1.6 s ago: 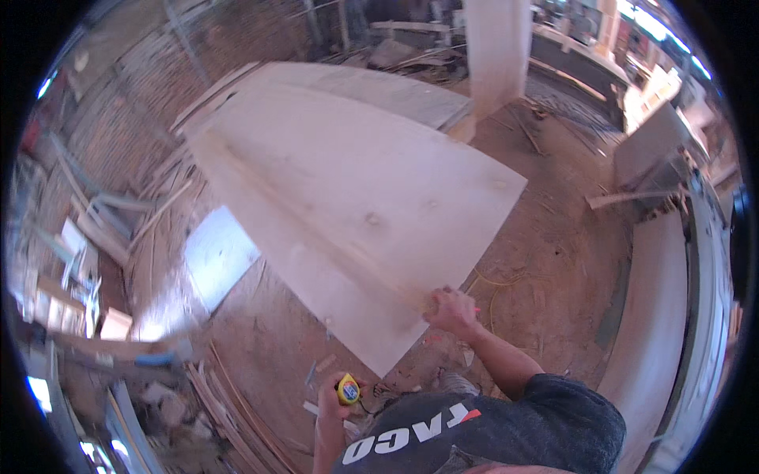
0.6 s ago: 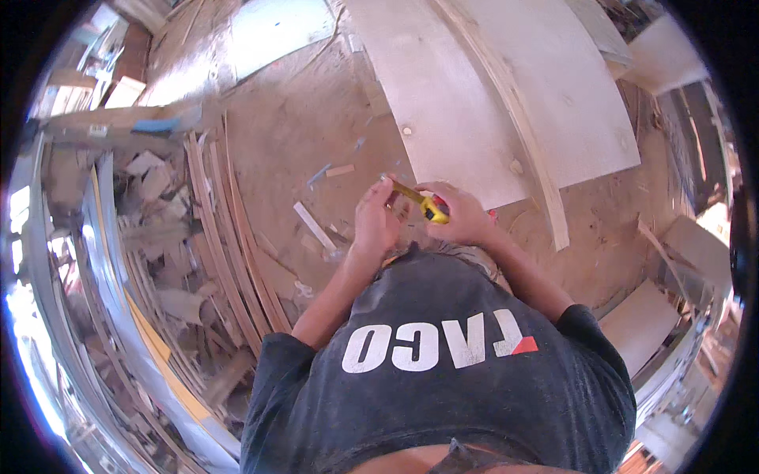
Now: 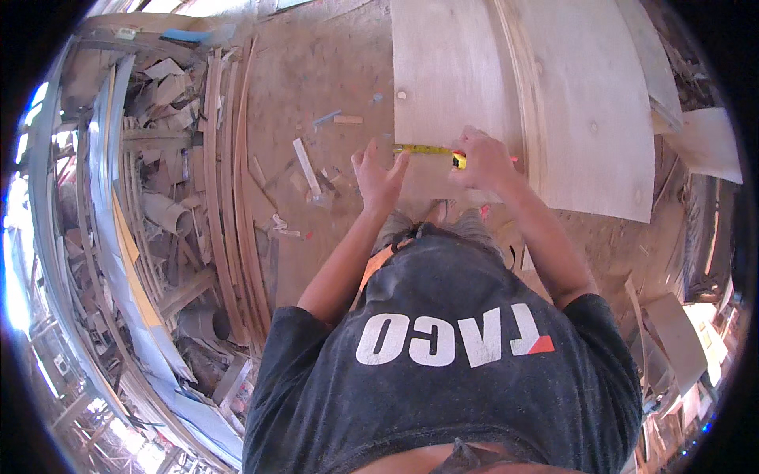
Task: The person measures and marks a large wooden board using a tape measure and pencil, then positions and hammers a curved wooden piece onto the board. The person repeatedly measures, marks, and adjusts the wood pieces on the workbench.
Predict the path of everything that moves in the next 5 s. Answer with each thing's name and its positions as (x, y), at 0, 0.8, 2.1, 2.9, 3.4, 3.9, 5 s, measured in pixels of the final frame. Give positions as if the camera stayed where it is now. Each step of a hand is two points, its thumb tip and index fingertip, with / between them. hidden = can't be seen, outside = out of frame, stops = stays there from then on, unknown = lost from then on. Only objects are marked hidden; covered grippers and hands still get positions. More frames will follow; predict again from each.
yellow tape measure: (459, 160) (480, 175) (486, 176) (496, 170) (488, 171) stops
red pencil: (512, 159) (533, 192) (458, 197) (490, 179) (456, 181) stops
left hand: (403, 155)/(374, 142) (446, 156)/(445, 149) (444, 155)/(446, 152) (455, 151)/(457, 144) (445, 151)/(445, 145) stops
right hand: (457, 173)/(450, 148) (483, 187)/(471, 155) (460, 192)/(455, 176) (474, 166)/(465, 172) (437, 168)/(443, 162) stops

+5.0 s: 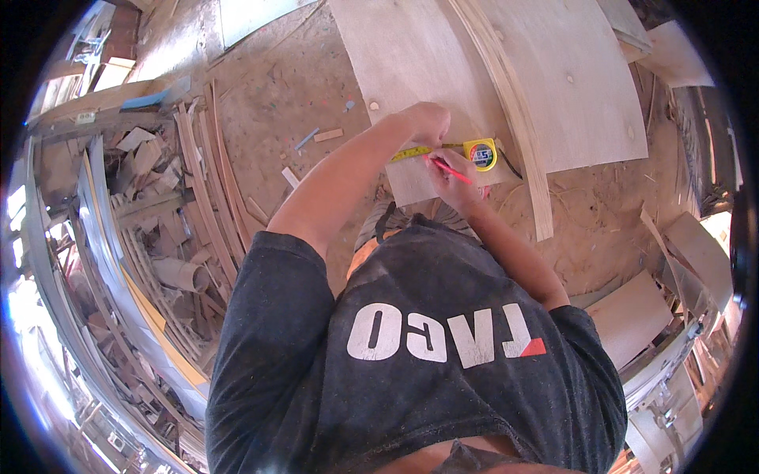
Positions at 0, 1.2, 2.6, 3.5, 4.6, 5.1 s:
yellow tape measure: (480, 155) (439, 48) (448, 51) stops
red pencil: (452, 172) (446, 44) (458, 226) (445, 185) stops
long curved wooden strip: (504, 77) (504, 77) (404, 66) (406, 85) (412, 94) (410, 93)
left hand: (432, 146)/(430, 140) (339, 159)/(320, 150) (362, 90)/(343, 79) (392, 143)/(381, 145) (429, 173)/(413, 155) (439, 170)/(397, 149)
right hand: (430, 163)/(432, 159) (424, 59)/(434, 27) (435, 223)/(448, 204) (431, 189)/(448, 178) (434, 194)/(442, 177) (432, 192)/(443, 175)

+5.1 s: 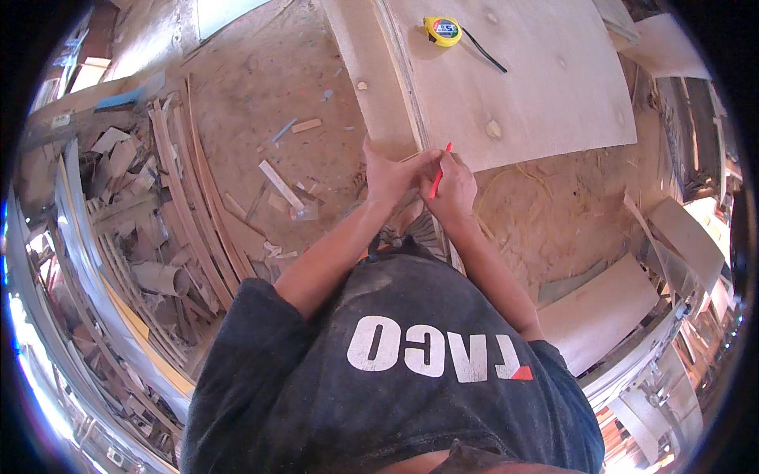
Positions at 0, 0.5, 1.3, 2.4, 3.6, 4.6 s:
right hand: (425, 177)/(436, 159) (429, 173)/(437, 160) (428, 185)/(441, 177) (427, 177)/(438, 164) (427, 173)/(437, 162) (420, 162)/(434, 160)

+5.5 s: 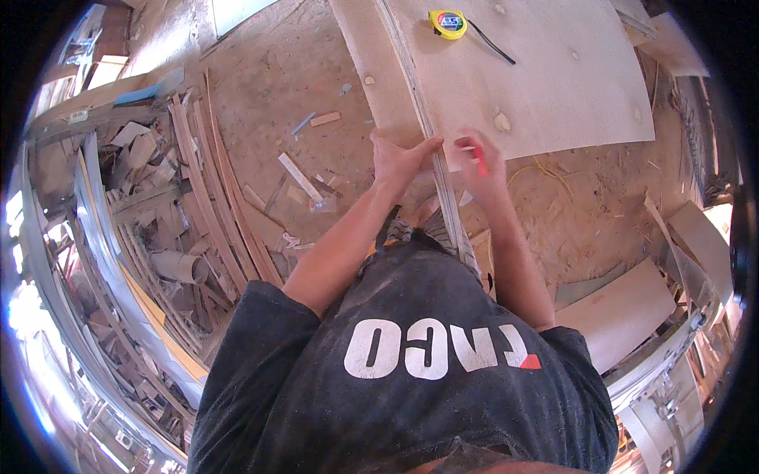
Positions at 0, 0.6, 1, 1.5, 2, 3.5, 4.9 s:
yellow tape measure: (449, 24) (449, 24) (449, 24) (449, 24) (449, 24) (381, 123) (423, 144)
red pencil: (479, 158) (459, 150) (456, 204) (559, 53) (554, 85) (457, 129) (619, 96)
long curved wooden strip: (409, 73) (415, 69) (412, 62) (504, 8) outside outside (553, 3)
left hand: (435, 142)/(392, 132) (433, 144)/(399, 130) (431, 142)/(393, 128) (335, 127)/(310, 121) (348, 118)/(313, 115) (363, 97)/(384, 102) (430, 144)/(422, 137)
right hand: (453, 148)/(456, 135) (445, 144)/(441, 137) (441, 203)/(454, 183) (535, 52)/(539, 56) (551, 96)/(558, 100) (437, 118)/(454, 82) (615, 111)/(618, 88)

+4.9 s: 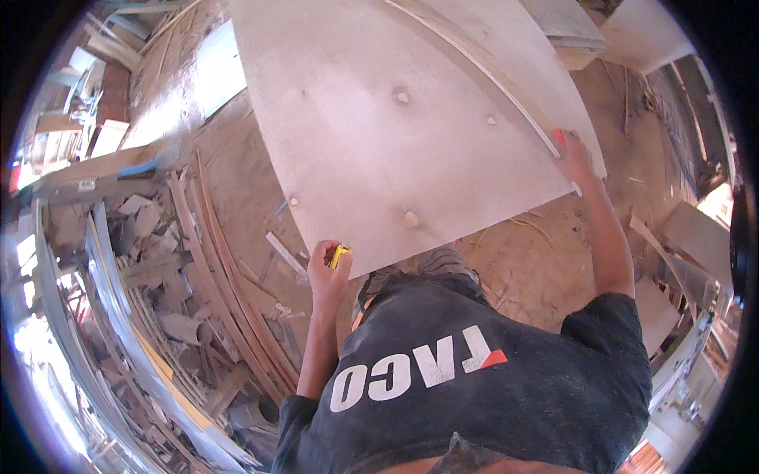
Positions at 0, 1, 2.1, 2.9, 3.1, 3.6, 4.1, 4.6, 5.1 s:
yellow tape measure: (338, 255) (372, 252) (299, 268) (308, 268) (308, 266) (308, 263) stops
red pencil: (560, 139) (399, 204) (617, 134) (609, 124) stops
long curved wooden strip: (474, 57) (407, 103) stops
left hand: (345, 253)/(341, 246) (386, 252)/(360, 224) (311, 266)/(298, 266) (320, 264)/(314, 263) (320, 262)/(314, 261) stops
right hand: (556, 156)/(558, 129) (390, 213)/(394, 196) (597, 144)/(599, 147) (599, 129)/(602, 136) stops

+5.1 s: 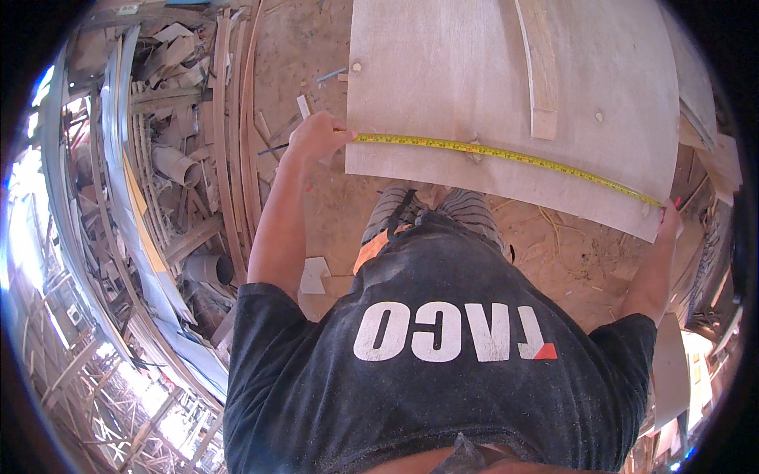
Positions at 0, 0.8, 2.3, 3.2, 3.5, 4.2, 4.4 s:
yellow tape measure: (338, 133) (338, 134) (317, 153) (250, 124) hidden hidden hidden
red pencil: (675, 205) (675, 206) (594, 180) outside outside hidden hidden
left hand: (352, 136)/(345, 134) (351, 137)/(345, 135) (330, 156)/(321, 153) (258, 103)/(263, 111) (269, 51)/(270, 59) outside outside
right hand: (664, 196)/(665, 206) (667, 197)/(660, 208) (583, 162)/(582, 162) outside outside unknown

